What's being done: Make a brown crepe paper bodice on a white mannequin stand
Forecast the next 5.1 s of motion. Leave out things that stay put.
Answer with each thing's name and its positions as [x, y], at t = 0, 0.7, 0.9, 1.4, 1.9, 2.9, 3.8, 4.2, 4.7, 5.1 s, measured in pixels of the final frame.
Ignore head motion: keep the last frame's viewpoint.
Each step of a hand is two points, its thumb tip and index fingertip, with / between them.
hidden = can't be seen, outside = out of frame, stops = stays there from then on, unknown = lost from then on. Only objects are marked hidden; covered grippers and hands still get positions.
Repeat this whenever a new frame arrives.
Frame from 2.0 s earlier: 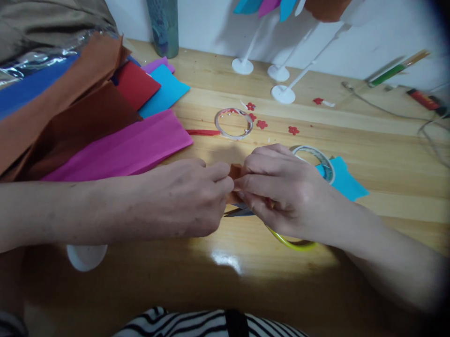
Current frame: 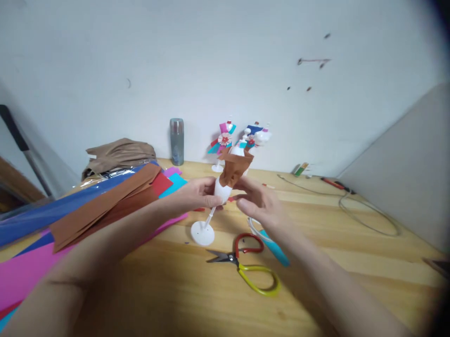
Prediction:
white mannequin stand with brown paper bodice: [224, 189] [221, 185] [222, 188] [217, 193] [215, 195] [219, 210] [215, 210] [212, 210] [210, 209] [208, 207]
left hand: [228, 204]/[227, 195] [222, 197]/[224, 188] [224, 195]/[221, 192] [219, 180]/[218, 162] [222, 189]/[218, 162] [221, 186]/[236, 170] [210, 183]/[229, 167] [205, 195]/[228, 188] [202, 191]/[224, 187] [200, 183]/[221, 174]
right hand: [234, 198]/[227, 180] [215, 185]/[215, 178] [217, 188]/[220, 179] [209, 195]/[211, 182] [209, 197]/[212, 188] [254, 180]/[238, 176] [243, 183]/[234, 176] [235, 187]/[229, 184] [220, 191]/[226, 194] [222, 188]/[224, 187]

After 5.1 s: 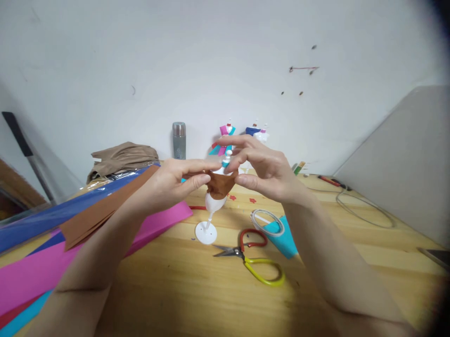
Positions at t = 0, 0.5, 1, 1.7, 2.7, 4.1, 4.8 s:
left hand: [208, 176]/[227, 168] [209, 174]/[224, 167] [203, 174]/[220, 164] [193, 167]/[210, 162] [201, 166]/[203, 169] [208, 168]/[212, 160] [216, 175]/[214, 177]
right hand: [229, 178]/[231, 178] [232, 175]/[232, 173] [239, 163]/[228, 157] [236, 172]/[225, 167] [232, 175]/[220, 169] [232, 173]/[221, 163] [232, 172]/[227, 177]

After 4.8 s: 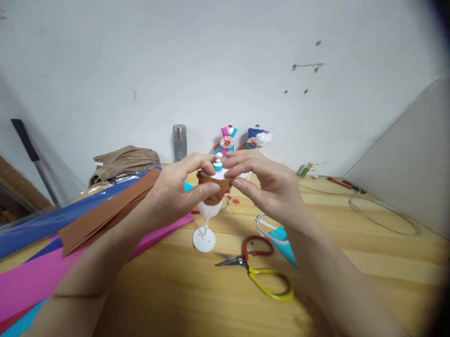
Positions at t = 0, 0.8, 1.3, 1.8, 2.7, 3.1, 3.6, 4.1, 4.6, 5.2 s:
white mannequin stand with brown paper bodice: [212, 202] [205, 201] [200, 198] stops
left hand: [214, 180]/[212, 182] [208, 175]/[196, 181] [206, 168]/[190, 173] [201, 164]/[187, 174] [201, 159]/[188, 173] [201, 157]/[186, 172] [198, 156]/[193, 167] [188, 161]/[197, 165] [189, 173]/[192, 177] [190, 171]/[188, 178]
right hand: [231, 177]/[226, 182] [222, 176]/[228, 178] [219, 168]/[222, 175] [217, 171]/[220, 178] [215, 169]/[219, 171] [217, 170]/[221, 173] [223, 166]/[220, 165] [225, 175]/[219, 167] [198, 154]/[192, 151] [200, 153]/[194, 156]

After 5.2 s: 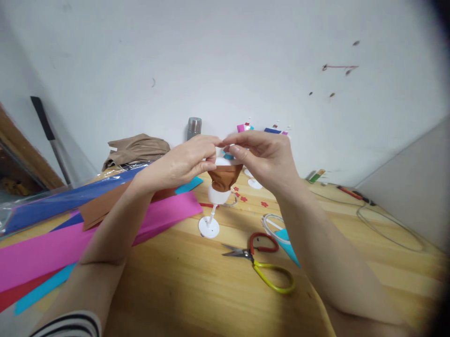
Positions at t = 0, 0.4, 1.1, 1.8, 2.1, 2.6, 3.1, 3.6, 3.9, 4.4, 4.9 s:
white mannequin stand with brown paper bodice: [220, 190] [222, 188] [228, 184] [231, 186] [230, 186] [229, 185] [224, 186] [225, 186] [226, 185] [228, 184] [223, 182]
left hand: [216, 162]/[211, 170] [203, 151]/[207, 152] [222, 180]/[221, 180] [227, 180]/[220, 182] [226, 183]/[224, 184] [221, 176]/[219, 178] [213, 161]/[215, 162] [212, 154]/[213, 160] [213, 152]/[213, 160] [212, 154]/[214, 159] [222, 152]/[234, 142]
right hand: [227, 146]/[221, 148] [231, 145]/[226, 145] [241, 142]/[234, 141] [242, 141]/[235, 140] [242, 141]/[234, 139] [241, 143]/[235, 142] [236, 143]/[230, 141] [236, 143]/[230, 141] [239, 143]/[232, 142] [241, 143]/[234, 140] [232, 143]/[231, 138]

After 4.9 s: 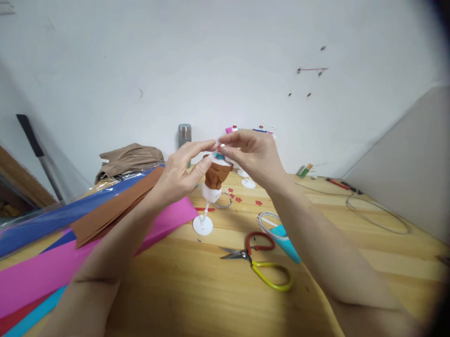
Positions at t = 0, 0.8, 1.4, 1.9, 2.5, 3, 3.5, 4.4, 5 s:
white mannequin stand with brown paper bodice: [212, 187] [210, 188] [209, 187] [210, 186] [211, 186] [211, 187] [208, 188] [208, 189] [221, 180]
left hand: [208, 159]/[219, 148] [211, 161]/[219, 148] [211, 159]/[216, 147] [211, 160]/[217, 147] [210, 160]/[217, 161] [210, 160]/[215, 164] [200, 152]/[210, 149] [201, 141]/[215, 155] [173, 124]/[185, 140]
right hand: [218, 149]/[216, 144] [229, 165]/[226, 162] [231, 170]/[229, 164] [230, 165]/[230, 169] [232, 170]/[229, 161] [227, 160]/[226, 165] [214, 148]/[209, 148] [215, 148]/[212, 150] [221, 143]/[223, 143]

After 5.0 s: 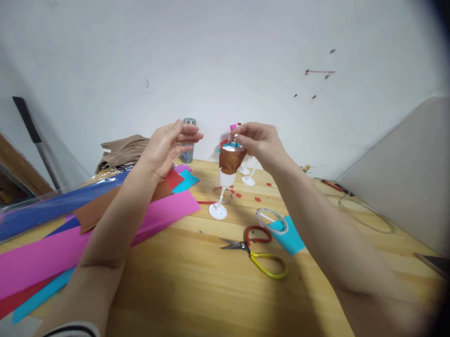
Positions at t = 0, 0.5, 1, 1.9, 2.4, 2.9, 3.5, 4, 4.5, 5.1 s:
white mannequin stand with brown paper bodice: [227, 174] [228, 175] [234, 180] stops
folded brown crepe paper sheets: [109, 204] [109, 204] [109, 204] [138, 193] [137, 194] [124, 192] [125, 190] [122, 167] [130, 157] [124, 183]
left hand: [186, 115]/[196, 132] [178, 105]/[191, 125] [162, 97]/[186, 127] [188, 183]/[183, 179] [188, 182]/[184, 177] [166, 157]/[168, 165] [155, 189]/[152, 180] [140, 163]/[133, 162] [132, 152]/[134, 150] [149, 188]/[145, 181]
right hand: [230, 137]/[232, 138] [234, 136]/[234, 135] [244, 139]/[241, 134] [202, 317]/[216, 324] [201, 310]/[217, 322] [202, 311]/[219, 323] [206, 310]/[221, 321] [206, 310]/[222, 320] stops

